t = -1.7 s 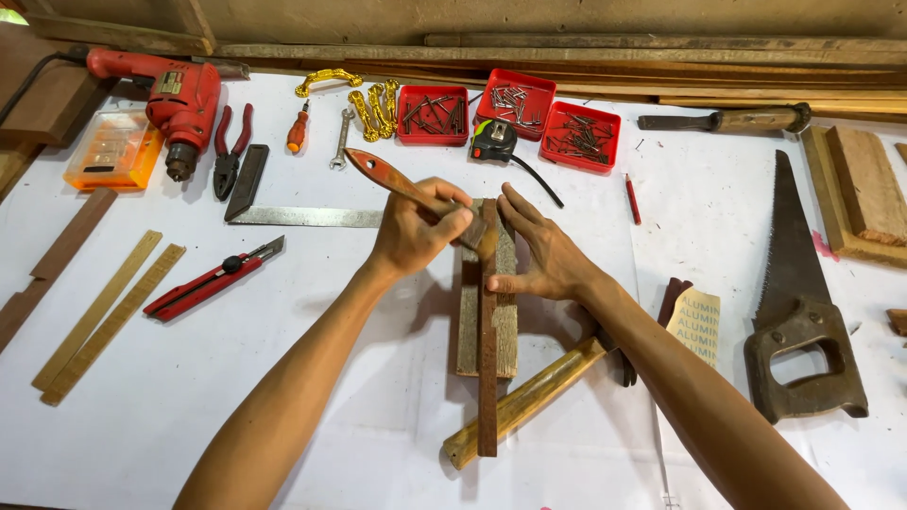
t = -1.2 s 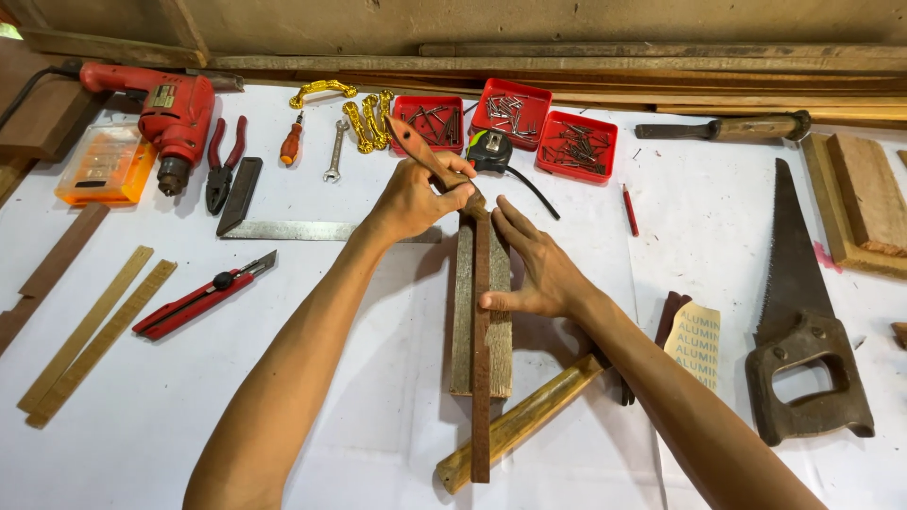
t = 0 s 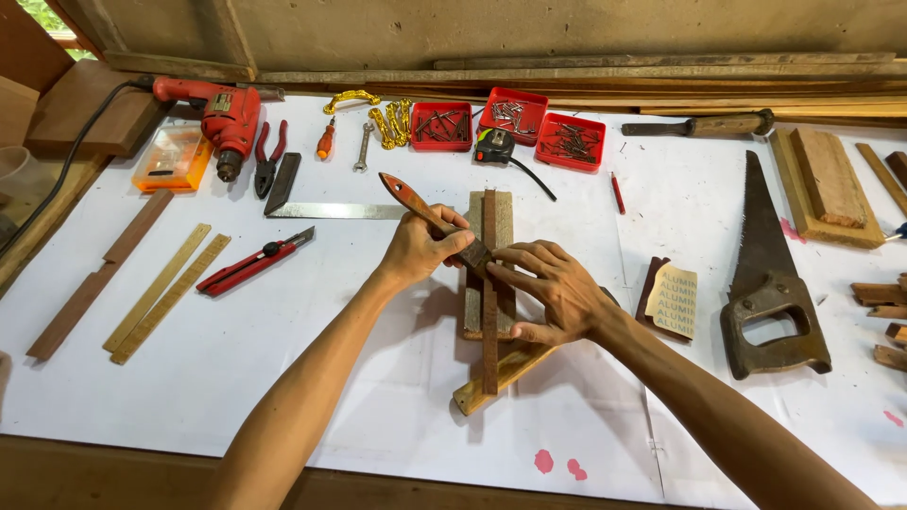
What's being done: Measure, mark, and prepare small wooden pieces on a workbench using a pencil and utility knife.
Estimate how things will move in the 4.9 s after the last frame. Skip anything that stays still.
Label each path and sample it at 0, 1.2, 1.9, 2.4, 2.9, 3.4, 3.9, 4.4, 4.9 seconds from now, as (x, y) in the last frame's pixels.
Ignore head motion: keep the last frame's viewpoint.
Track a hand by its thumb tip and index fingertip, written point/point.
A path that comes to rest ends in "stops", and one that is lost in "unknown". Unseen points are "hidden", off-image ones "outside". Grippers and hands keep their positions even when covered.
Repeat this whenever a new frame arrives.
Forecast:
wooden-handled paintbrush: (442, 229) (488, 179) (620, 231) (611, 246) (599, 247) (626, 244) stops
dark brown notched wood strip: (489, 293) (482, 291) (482, 291) (482, 291) (482, 291) (479, 298) (474, 286) (506, 259) (374, 239)
left hand: (471, 234)/(464, 232) (534, 193)/(528, 186) (627, 246)/(633, 226) (608, 235)/(608, 238) (607, 268)/(595, 255) (517, 255)/(500, 238) (486, 278)/(477, 262) (506, 280)/(517, 256) (367, 276)/(356, 252)
right hand: (509, 335)/(491, 267) (531, 236)/(537, 181) (675, 259)/(677, 226) (663, 261)/(655, 234) (640, 254)/(630, 218) (524, 274)/(502, 231) (502, 281)/(475, 249) (523, 266)/(525, 231) (381, 253)/(369, 222)

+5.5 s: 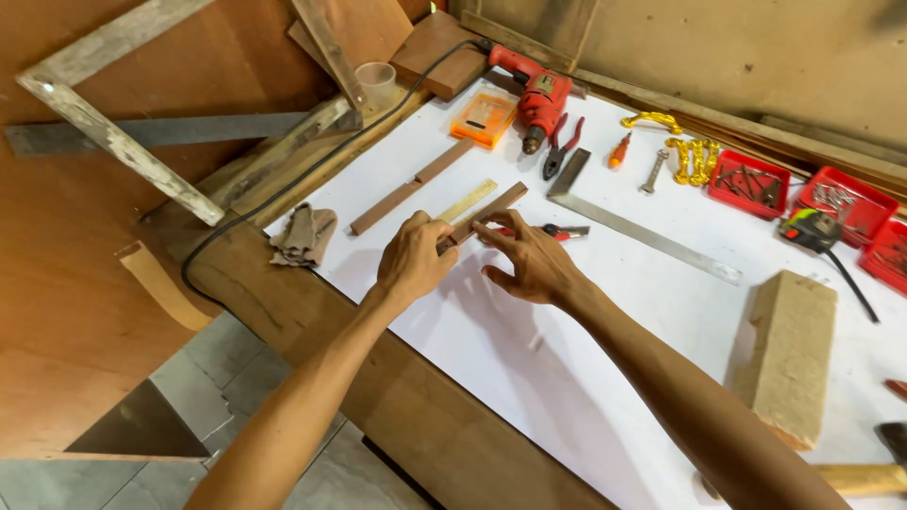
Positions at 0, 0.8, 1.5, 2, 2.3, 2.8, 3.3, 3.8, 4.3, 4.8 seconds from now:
dark brown notched wood strip: (462, 229) (442, 198) (437, 203) stops
left hand: (456, 250)/(448, 230) (438, 212)/(434, 195) (446, 237)/(434, 197) (423, 243)/(406, 247) (509, 256)/(480, 258) (791, 378)/(770, 365) outside outside outside outside
right hand: (489, 273)/(472, 224) (444, 226)/(452, 181) (464, 226)/(468, 199) (510, 259)/(513, 256) (633, 300)/(636, 291) outside outside outside outside outside

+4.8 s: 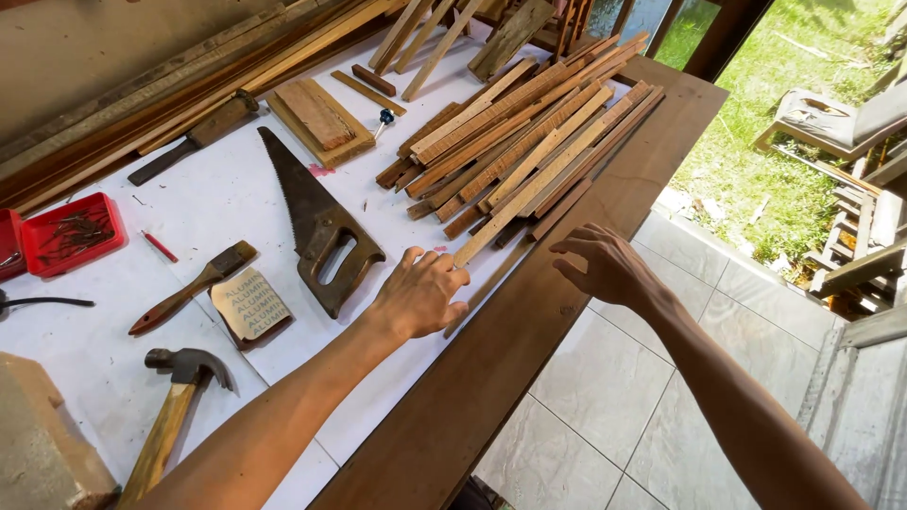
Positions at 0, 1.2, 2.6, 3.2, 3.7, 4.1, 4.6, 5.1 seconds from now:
light wood strip: hidden (512, 148) (527, 137) (451, 158) (212, 270) (12, 411) outside outside
left hand: (462, 310)/(456, 286) (480, 161)/(482, 171) (504, 154)/(498, 168) (401, 205)/(400, 231) (149, 353)/(181, 357) outside outside outside
right hand: (555, 263)/(552, 251) (518, 152)/(509, 136) (535, 120)/(530, 121) (484, 142)/(478, 105) (258, 231)/(239, 184) (85, 334)/(47, 299) (32, 380)/(7, 365) (44, 413)/outside

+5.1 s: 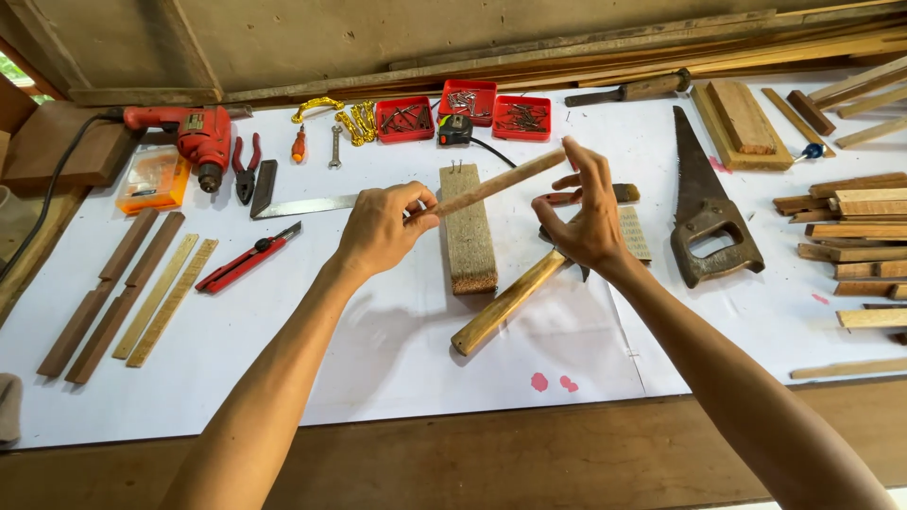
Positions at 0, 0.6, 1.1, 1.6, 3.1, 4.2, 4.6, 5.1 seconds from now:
light wood strip: (490, 186) (431, 179) (462, 236) (470, 243) (465, 229) (460, 216) stops
left hand: (437, 219)/(429, 207) (431, 237)/(408, 222) (476, 288)/(462, 253) (496, 313)/(470, 255) (497, 304)/(467, 255) (275, 328)/(246, 282) (243, 273)/(206, 244) (238, 247)/(221, 240)
right hand: (541, 199)/(567, 138) (424, 179)/(430, 166) (475, 242)/(477, 214) (476, 236)/(470, 216) (496, 280)/(472, 247) (319, 307)/(285, 265) (284, 271)/(252, 231) (259, 236)/(243, 236)

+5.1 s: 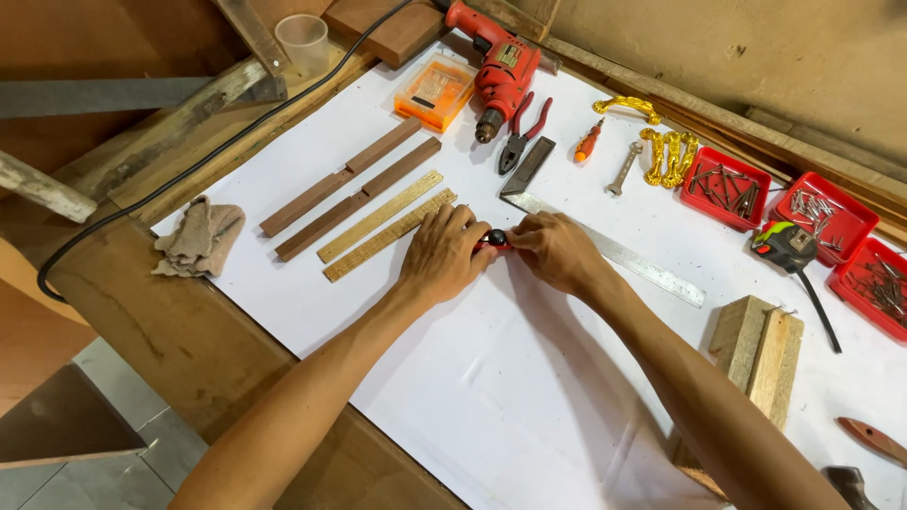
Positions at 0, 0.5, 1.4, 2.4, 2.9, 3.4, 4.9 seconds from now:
light wood strip: (765, 380) (765, 380) (765, 380) (740, 405) (743, 405) (750, 404) (764, 401)
red utility knife: (490, 239) (537, 282) (673, 409) (650, 338) (636, 378) (654, 333) (655, 329)
left hand: (494, 252)/(483, 233) (539, 310)/(531, 291) (761, 500)/(734, 457) (743, 385)/(699, 367) (728, 440)/(680, 419) (747, 377)/(705, 361) (748, 367)/(697, 356)
right hand: (517, 250)/(502, 240) (573, 316)/(566, 297) outside/(791, 508) (729, 474)/(786, 368) (730, 475)/(781, 367) (728, 479)/(808, 366) (738, 476)/(796, 363)

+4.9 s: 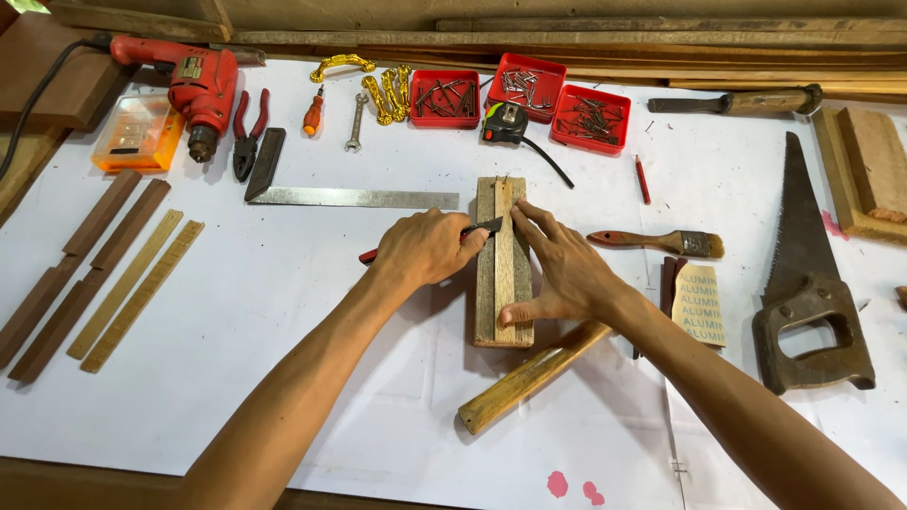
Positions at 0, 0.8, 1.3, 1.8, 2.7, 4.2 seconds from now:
red utility knife: (431, 242) (437, 222) (436, 324) (439, 297) (437, 294) (438, 191)
left hand: (483, 235)/(454, 247) (488, 206)/(463, 225) (494, 328)/(460, 325) (495, 300)/(460, 301) (493, 302)/(456, 298) (488, 192)/(457, 196)
right hand: (504, 327)/(520, 212) (500, 327)/(520, 209) (519, 375)/(514, 330) (512, 360)/(511, 303) (501, 376)/(514, 298) (498, 283)/(502, 191)

